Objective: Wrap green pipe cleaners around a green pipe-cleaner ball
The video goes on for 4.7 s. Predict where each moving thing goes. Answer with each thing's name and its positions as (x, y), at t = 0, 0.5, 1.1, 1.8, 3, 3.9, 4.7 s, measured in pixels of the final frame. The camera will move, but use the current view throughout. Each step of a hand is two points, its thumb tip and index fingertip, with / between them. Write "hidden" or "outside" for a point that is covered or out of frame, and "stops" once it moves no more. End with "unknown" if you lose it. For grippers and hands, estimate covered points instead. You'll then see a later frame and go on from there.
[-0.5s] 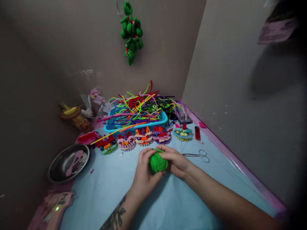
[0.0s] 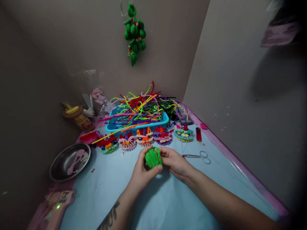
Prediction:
right hand: (154, 158)/(155, 155) (158, 156)/(159, 156) (159, 159)/(161, 162) (156, 158)/(155, 158) (157, 157)/(158, 158) (156, 160)/(158, 157) (156, 164)/(160, 152)

